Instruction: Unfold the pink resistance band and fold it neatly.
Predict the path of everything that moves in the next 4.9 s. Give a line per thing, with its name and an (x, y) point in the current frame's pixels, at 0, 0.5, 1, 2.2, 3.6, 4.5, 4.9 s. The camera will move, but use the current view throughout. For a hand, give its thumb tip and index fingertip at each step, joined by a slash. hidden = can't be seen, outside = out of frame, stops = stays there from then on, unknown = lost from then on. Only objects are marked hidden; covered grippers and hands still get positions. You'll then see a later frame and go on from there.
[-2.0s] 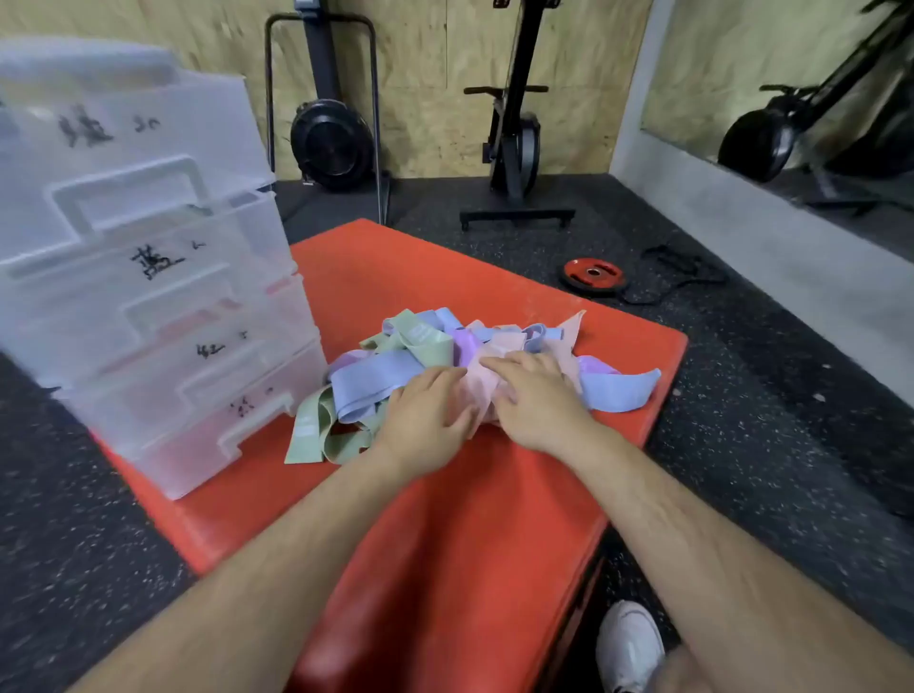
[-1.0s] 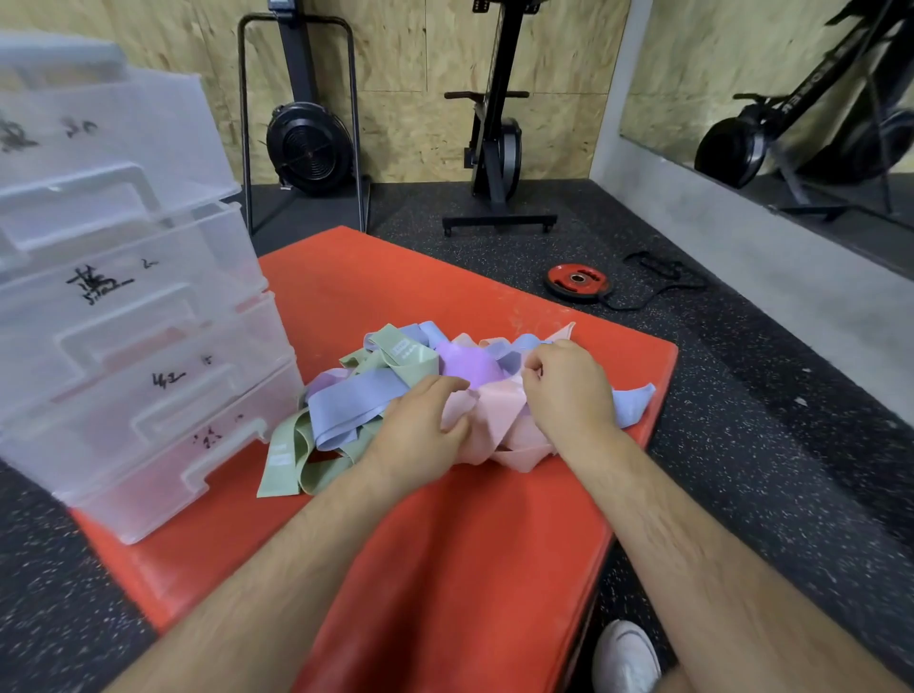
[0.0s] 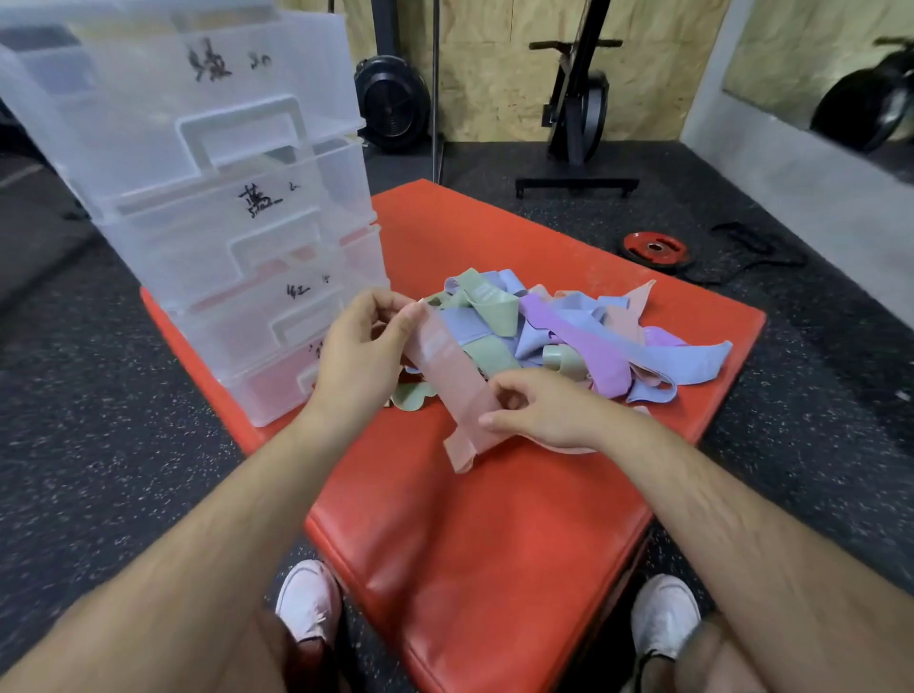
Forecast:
pink resistance band: (454, 380) (471, 417) (471, 452) (433, 450) (468, 427) (468, 452) (490, 456)
pink resistance band: (600, 382) (600, 382) (600, 382) (600, 382) (600, 382) (574, 373) (568, 375)
left hand: (415, 305)/(418, 313) (381, 377)/(379, 393) (390, 413)/(380, 421) (398, 410)/(396, 407) (361, 408)/(360, 412) (532, 474)/(535, 441) (546, 413)/(524, 369)
right hand: (481, 419)/(495, 414) (514, 411)/(530, 417) (556, 442)/(560, 434) (451, 447)/(444, 428) (541, 440)/(565, 424) (592, 406)/(564, 402) (570, 379)/(558, 366)

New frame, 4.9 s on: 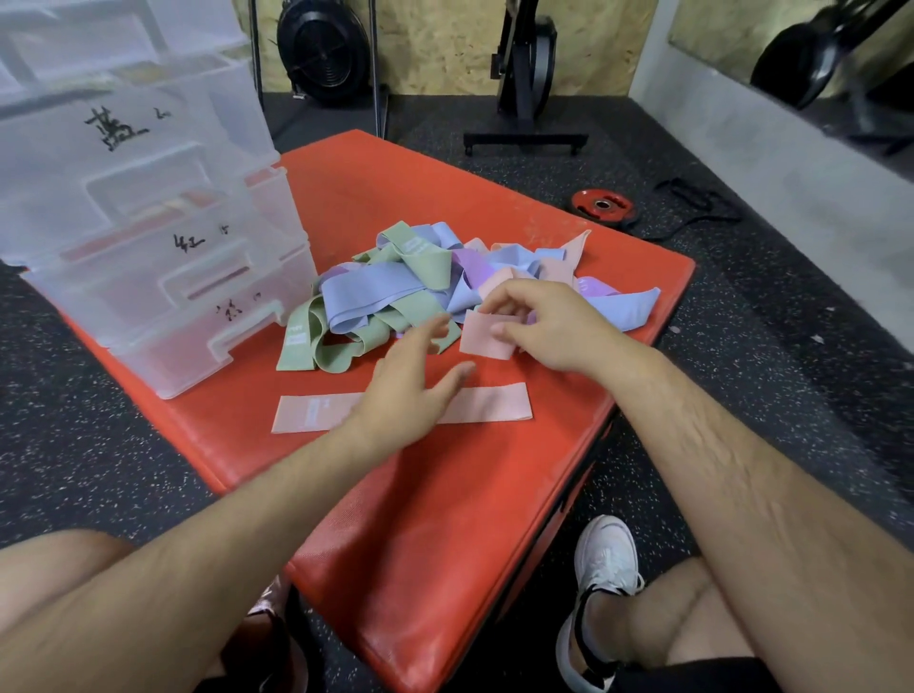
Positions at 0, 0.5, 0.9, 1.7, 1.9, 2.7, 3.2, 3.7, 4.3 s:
pink resistance band: (491, 323) (447, 328) (395, 346) (401, 348) (412, 372) (413, 407) stops
left hand: (471, 364)/(451, 321) (408, 339)/(409, 337) (357, 346)/(375, 336) (280, 355)/(289, 328) (280, 378)/(295, 355) (283, 408)/(295, 406) (433, 348)/(440, 333) (523, 321)/(527, 289) (523, 330)/(523, 310)
right hand: (497, 328)/(483, 315) (464, 333)/(479, 329) (399, 370)/(425, 354) (489, 340)/(497, 339) (501, 354)/(505, 337) (511, 393)/(505, 387) (507, 330)/(503, 336) (581, 275)/(568, 269) (569, 279)/(561, 281)

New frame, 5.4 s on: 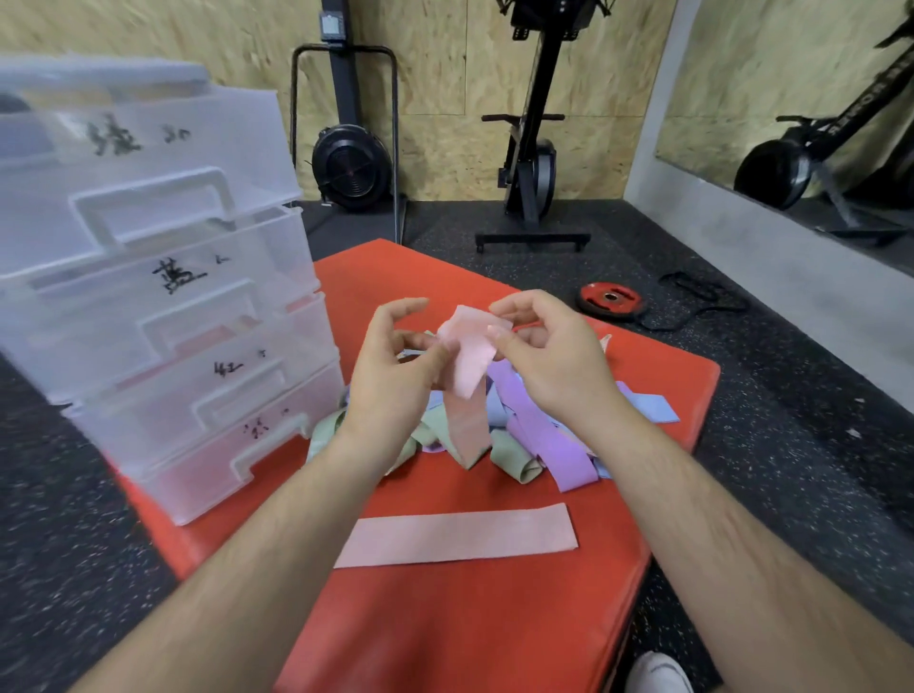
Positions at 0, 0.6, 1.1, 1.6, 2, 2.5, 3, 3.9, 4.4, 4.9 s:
pink resistance band: (467, 374) (449, 418) (437, 429) (440, 495) (431, 541) (433, 536) (443, 536) (435, 537) stops
purple resistance band: (543, 433) (543, 433) (543, 433) (543, 433) (543, 433) (543, 433) (543, 433) (543, 433) (543, 433) (553, 397)
left hand: (452, 342)/(432, 308) (421, 368)/(414, 367) (391, 377)/(382, 394) (317, 460)/(310, 467) (313, 517)/(302, 527) (314, 521)/(300, 529) (371, 571)/(377, 535) (491, 505)/(507, 469) (556, 491)/(572, 456) (537, 438)/(545, 402)
right hand: (495, 330)/(492, 314) (438, 367)/(441, 388) (439, 447)/(449, 435) (538, 504)/(530, 487) (540, 505)/(537, 509) (549, 524)/(538, 507) (522, 565)/(509, 515) (589, 468)/(576, 470) (603, 487)/(588, 475) (577, 392)/(556, 362)

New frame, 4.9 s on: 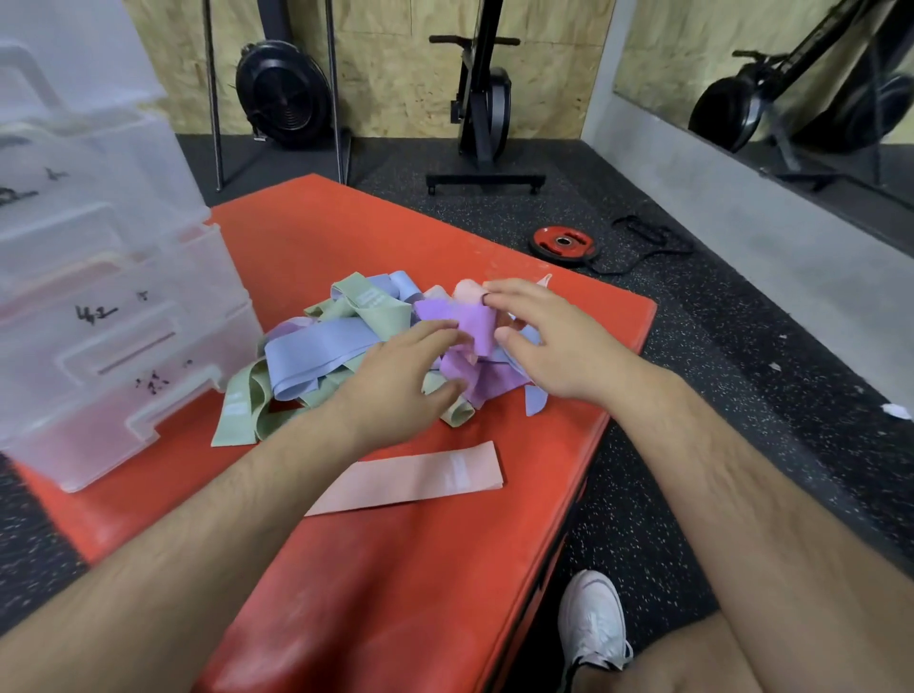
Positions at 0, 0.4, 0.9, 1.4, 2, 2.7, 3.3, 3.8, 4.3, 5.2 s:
pink resistance band: (470, 293) (460, 245) (427, 258) (384, 274) (374, 323) (369, 389) (361, 368) (384, 350) (360, 383) (347, 377)
purple resistance band: (464, 332) (424, 299) (433, 341) (424, 357) (436, 447) (437, 431) (420, 344) stops
left hand: (461, 378)/(471, 341) (396, 333)/(391, 298) (407, 313)/(398, 270) (380, 286)/(380, 272) (324, 267)/(346, 274) (346, 368)/(370, 352) (329, 331)/(350, 305) (339, 316)/(346, 316) (320, 307)/(328, 295) (227, 318)/(219, 326)
right hand: (505, 330)/(485, 299) (469, 315)/(461, 258) (451, 318)/(425, 299) (403, 357)/(382, 366) (375, 293)/(376, 283) (442, 464)/(451, 423) (377, 350)/(370, 311) (384, 317)/(376, 316) (311, 361)/(349, 283) (401, 424)/(420, 408)

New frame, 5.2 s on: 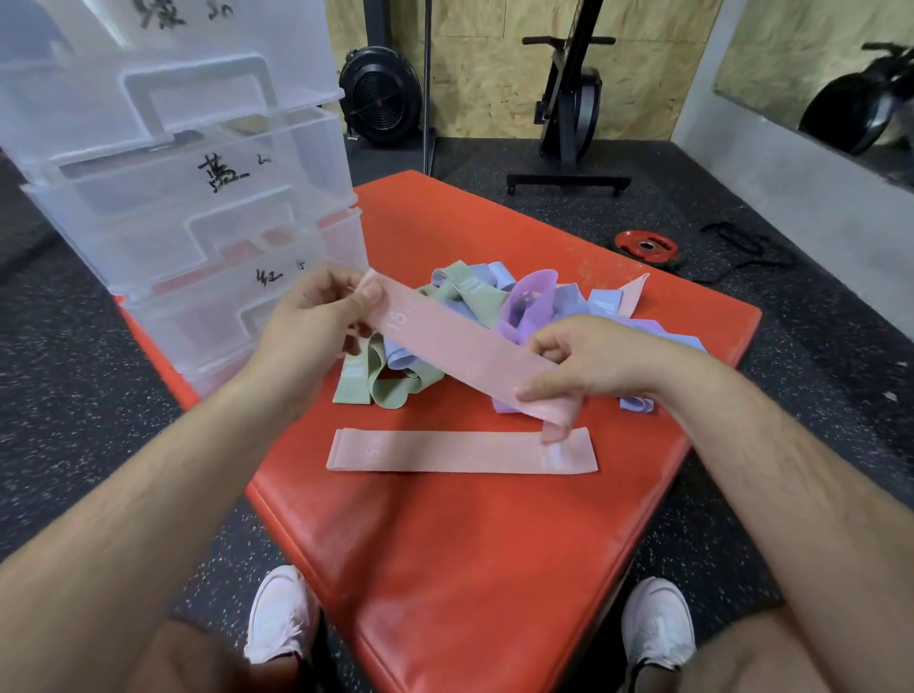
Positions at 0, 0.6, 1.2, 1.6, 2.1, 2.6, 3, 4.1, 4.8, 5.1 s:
pink resistance band: (464, 350) (462, 438) (467, 450) (474, 456) stops
pink resistance band: (631, 294) (631, 294) (631, 294) (631, 294) (631, 294) (630, 288) (632, 291) (623, 238) (568, 237) (511, 285)
left hand: (379, 287)/(374, 293) (349, 426)/(334, 428) (361, 445)/(344, 440) (429, 410)/(430, 409) (592, 354)/(600, 322) (597, 340)/(601, 315) (598, 345)/(597, 326) (590, 314)/(590, 289) (572, 185)/(566, 150) (503, 227)/(494, 202)
right hand: (516, 396)/(531, 385) (581, 438)/(573, 417) (576, 460)/(577, 451) (560, 423)/(562, 417) (640, 326)/(624, 315) (620, 326)/(618, 331) (622, 321)/(610, 335) (672, 205)/(656, 191) (661, 105)/(619, 80) (558, 206)/(537, 172)

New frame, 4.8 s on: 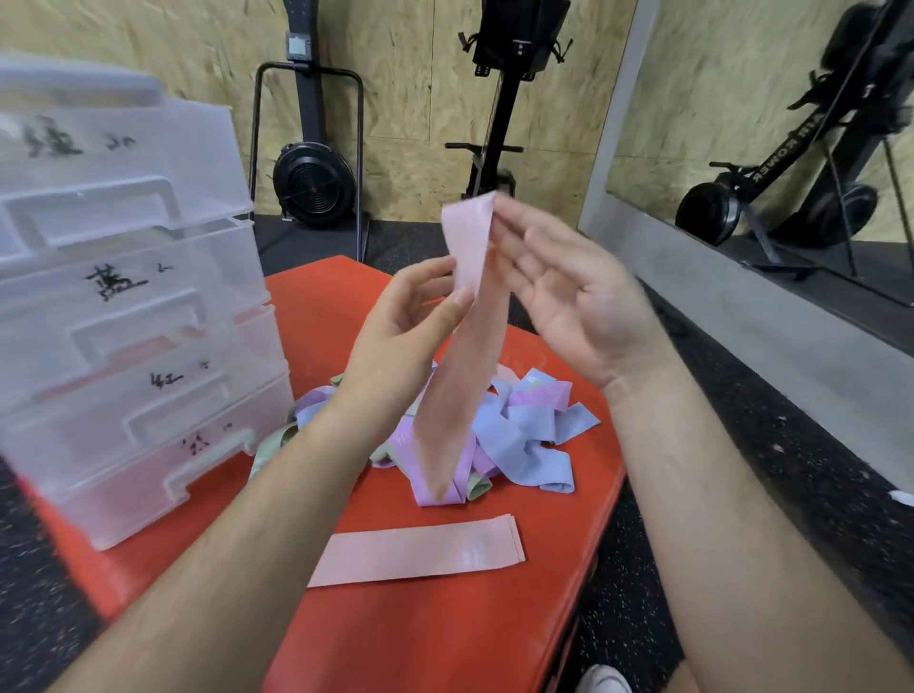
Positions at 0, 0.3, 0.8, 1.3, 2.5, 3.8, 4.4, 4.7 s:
pink resistance band: (468, 336) (420, 380) (367, 414) (389, 373) (381, 435) (373, 410) (376, 423) (378, 425)
left hand: (462, 297)/(457, 266) (405, 331)/(396, 309) (345, 328)/(340, 316) (372, 354)/(366, 372) (380, 344)/(380, 345) (307, 337)/(309, 321) (255, 404)/(252, 393) (245, 408)/(238, 396)
right hand: (527, 236)/(496, 212) (454, 312)/(436, 281) (387, 344)/(398, 299) (404, 355)/(422, 335) (398, 356)/(386, 355) (380, 426)/(392, 421) (485, 428)/(490, 413) (479, 431)/(468, 427)

